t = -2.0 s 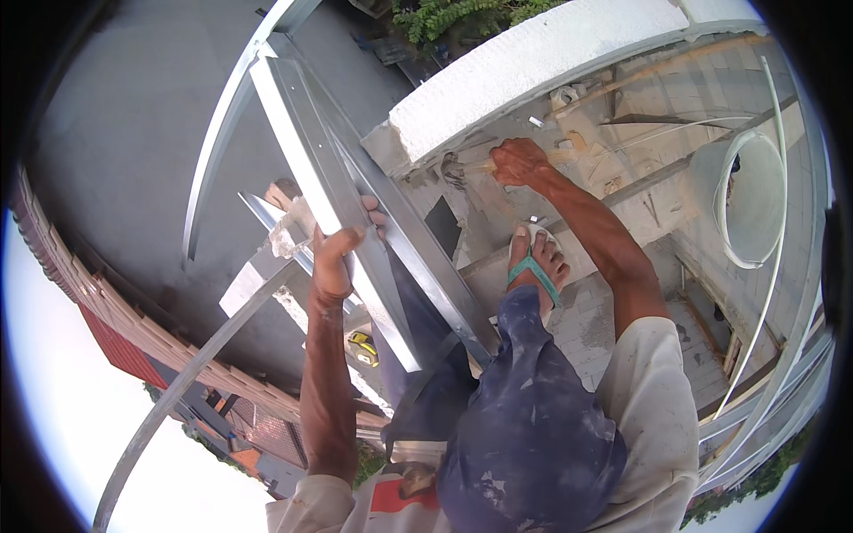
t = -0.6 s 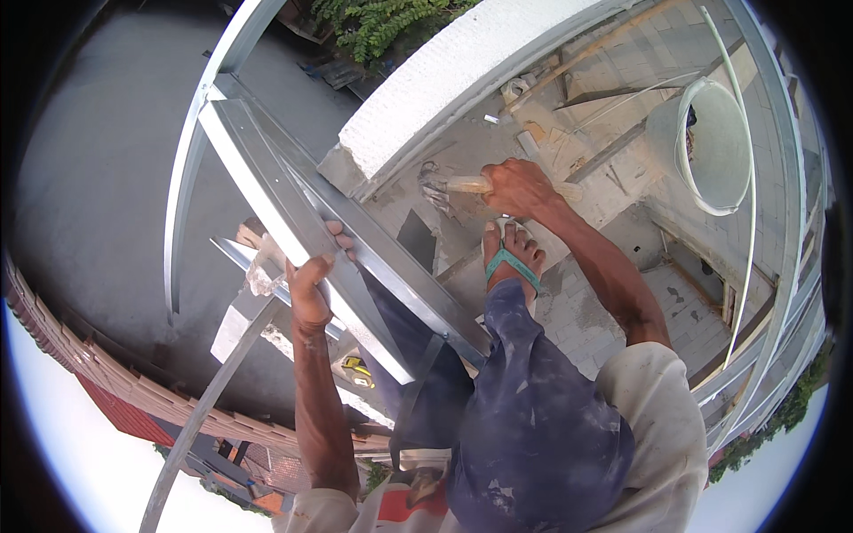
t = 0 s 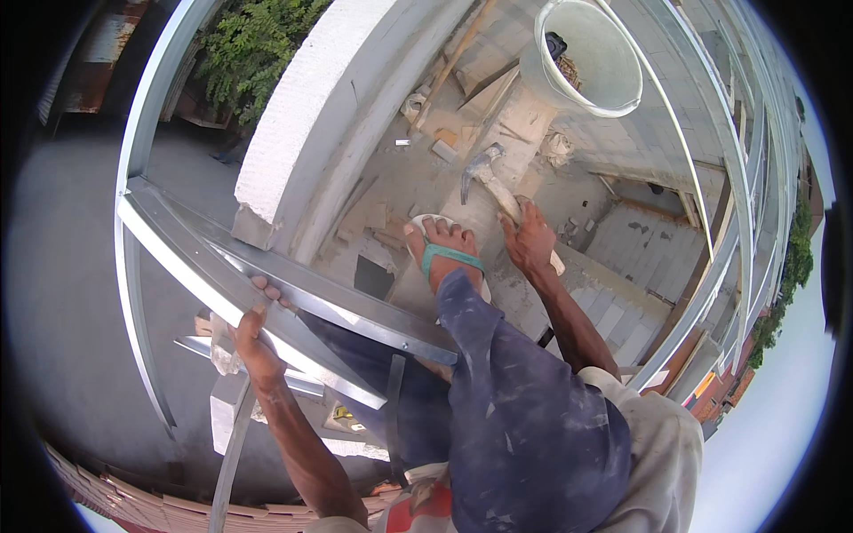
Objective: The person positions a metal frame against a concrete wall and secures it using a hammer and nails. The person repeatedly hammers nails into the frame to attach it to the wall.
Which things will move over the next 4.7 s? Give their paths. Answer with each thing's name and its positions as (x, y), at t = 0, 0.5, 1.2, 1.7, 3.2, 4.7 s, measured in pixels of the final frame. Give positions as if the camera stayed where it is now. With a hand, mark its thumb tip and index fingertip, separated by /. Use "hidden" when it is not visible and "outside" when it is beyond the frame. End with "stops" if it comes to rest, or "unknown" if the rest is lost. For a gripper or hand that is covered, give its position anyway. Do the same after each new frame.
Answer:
short galvanized metal channel piece: (240, 293) (212, 292) (262, 326) (279, 288) (290, 235) (293, 235)
left hand: (257, 307)/(257, 274) (265, 323)/(233, 294) (309, 288)/(306, 245) (333, 362)/(314, 365) (265, 259)/(244, 267) (310, 239)/(316, 239)
right hand: (504, 217)/(518, 199) (497, 210)/(509, 183) (352, 276)/(323, 224) (332, 249)/(318, 213) (318, 202)/(328, 192) (313, 201)/(303, 209)

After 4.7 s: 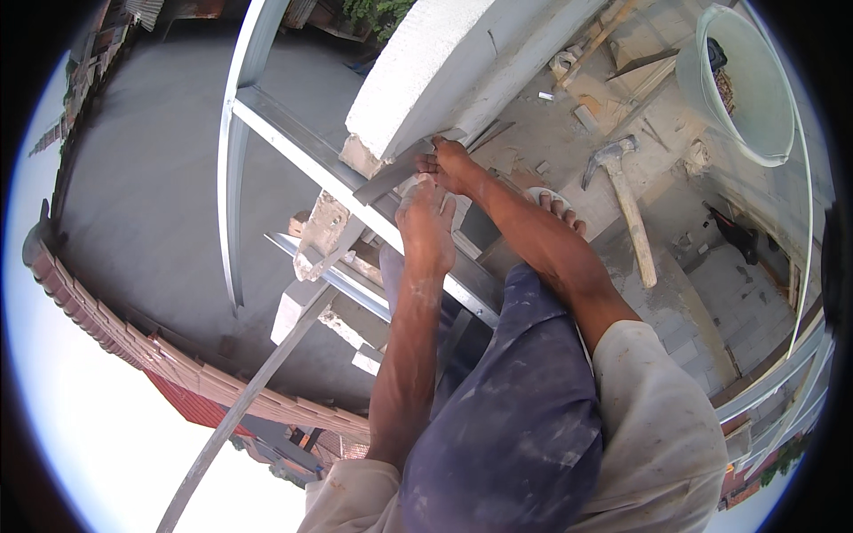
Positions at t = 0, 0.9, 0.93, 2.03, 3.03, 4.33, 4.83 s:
short galvanized metal channel piece: (405, 168) (399, 174) (402, 172) (415, 153) (406, 168) stops
steel nail: hidden hidden hidden (655, 137) (459, 149) (440, 148) (438, 144)
left hand: (419, 180)/(427, 179) (446, 182)/(421, 171) (446, 184)/(423, 171) (430, 191)/(418, 173) (444, 185)/(421, 168) (445, 190)/(426, 171) (444, 192)/(427, 173)
right hand: (435, 138)/(424, 143) (437, 136)/(430, 151) (441, 137)/(437, 151) (662, 149)/(668, 143) (460, 153)/(464, 153) (448, 152)/(443, 153) (443, 148)/(442, 152)

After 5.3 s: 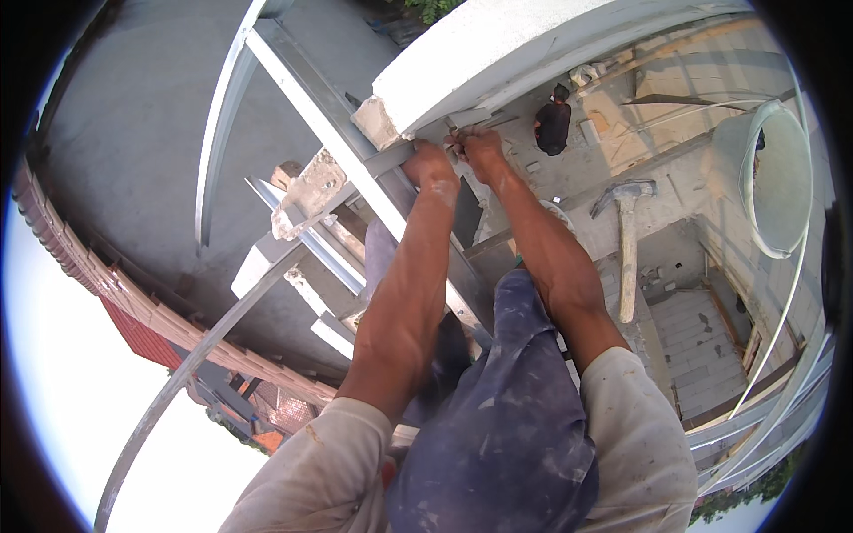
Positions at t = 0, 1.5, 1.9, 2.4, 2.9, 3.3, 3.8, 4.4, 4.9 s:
claw hammer with wooden handle: (628, 241) (609, 189) (535, 145) (509, 158) (508, 170) (512, 163) (516, 168) (513, 158) (515, 157)
short galvanized metal channel piece: (408, 148) (425, 135) stops
right hand: (455, 133)/(453, 135) (614, 223)/(627, 194) (537, 144)/(536, 146) (527, 151)/(525, 158) (526, 165)/(524, 168) (534, 161)/(529, 162) (530, 160)/(530, 162) (529, 160)/(527, 163) (529, 151)/(524, 151)

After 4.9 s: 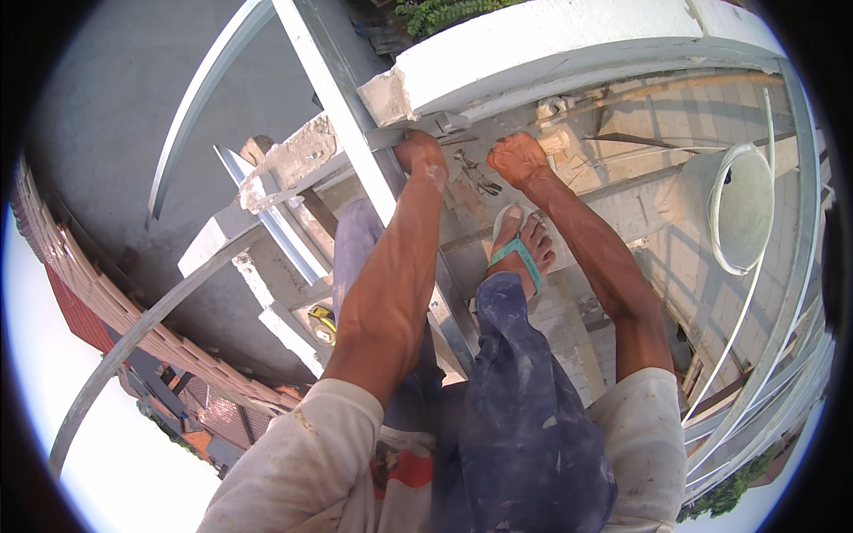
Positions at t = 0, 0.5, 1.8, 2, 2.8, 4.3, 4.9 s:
claw hammer with wooden handle: (490, 165) (486, 161) (484, 164) (478, 153) (479, 169) (598, 241) (590, 262)
short galvanized metal channel piece: (407, 129) (409, 129) (412, 127) (410, 129) (411, 129) (424, 126) (416, 127)
left hand: (426, 162)/(417, 148) (426, 163)/(419, 149) (430, 162)/(423, 149) (431, 162)/(422, 151) (431, 163)/(422, 148) (447, 148)/(436, 139) (449, 153)/(433, 132)
right hand: (507, 160)/(501, 161) (502, 162)/(498, 161) (502, 168)/(495, 164) (498, 164)/(491, 159) (493, 170)/(490, 167) (556, 258)/(565, 262) (554, 278)/(560, 277)

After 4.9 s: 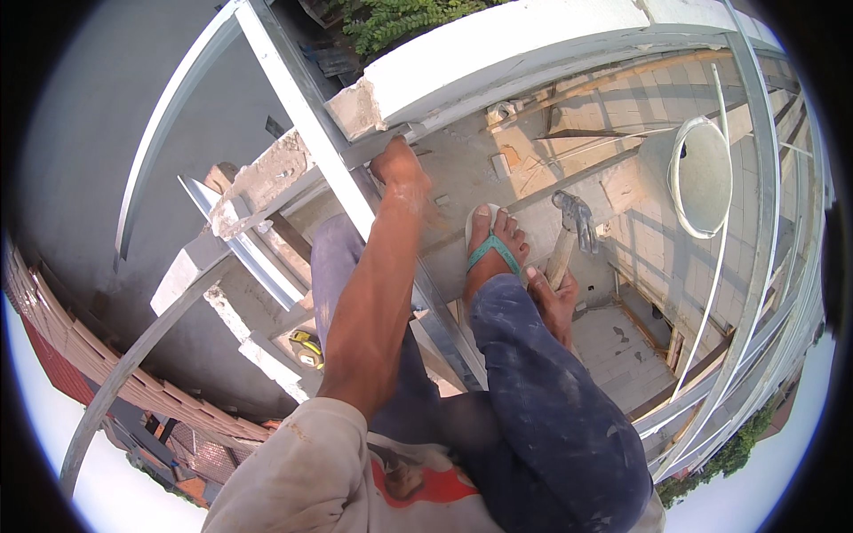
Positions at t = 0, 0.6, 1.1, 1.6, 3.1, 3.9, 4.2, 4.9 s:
claw hammer with wooden handle: (564, 249) (536, 239) (481, 248) (511, 233) (616, 290) (605, 265) (551, 231) (466, 194)
steel nail: hidden hidden (604, 190) (585, 207) (300, 224) hidden hidden hidden
left hand: (415, 163)/(397, 145) (541, 256)/(547, 223) (440, 176)/(456, 207) (539, 219)/(528, 204) (307, 210)/(318, 206) (402, 200)/(402, 195) (424, 191)/(423, 192) (424, 155)/(427, 159)
right hand: (531, 269)/(537, 268) (519, 270)/(527, 256) (607, 200)/(615, 196) (578, 230)/(575, 215) (570, 332)/(585, 330) (591, 304)/(604, 301) (568, 271)/(577, 263) (455, 209)/(465, 216)

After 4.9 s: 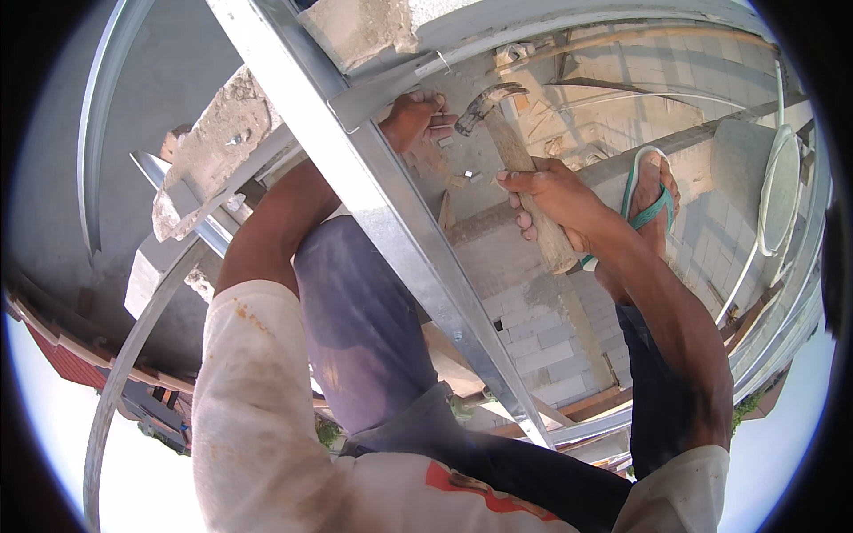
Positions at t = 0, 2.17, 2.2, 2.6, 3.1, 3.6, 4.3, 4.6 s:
claw hammer with wooden handle: (514, 157) (479, 165) (478, 164) (478, 162) (477, 163) (478, 163) (473, 153) (462, 136)
left hand: (443, 97)/(446, 102) (438, 86)/(440, 85) stops
right hand: (500, 179)/(510, 187) (473, 148)/(466, 160) (473, 148)/(465, 160) (475, 148)/(466, 161) (472, 147)/(463, 161) (475, 148)/(465, 161) (477, 143)/(465, 152) (469, 129)/(460, 136)

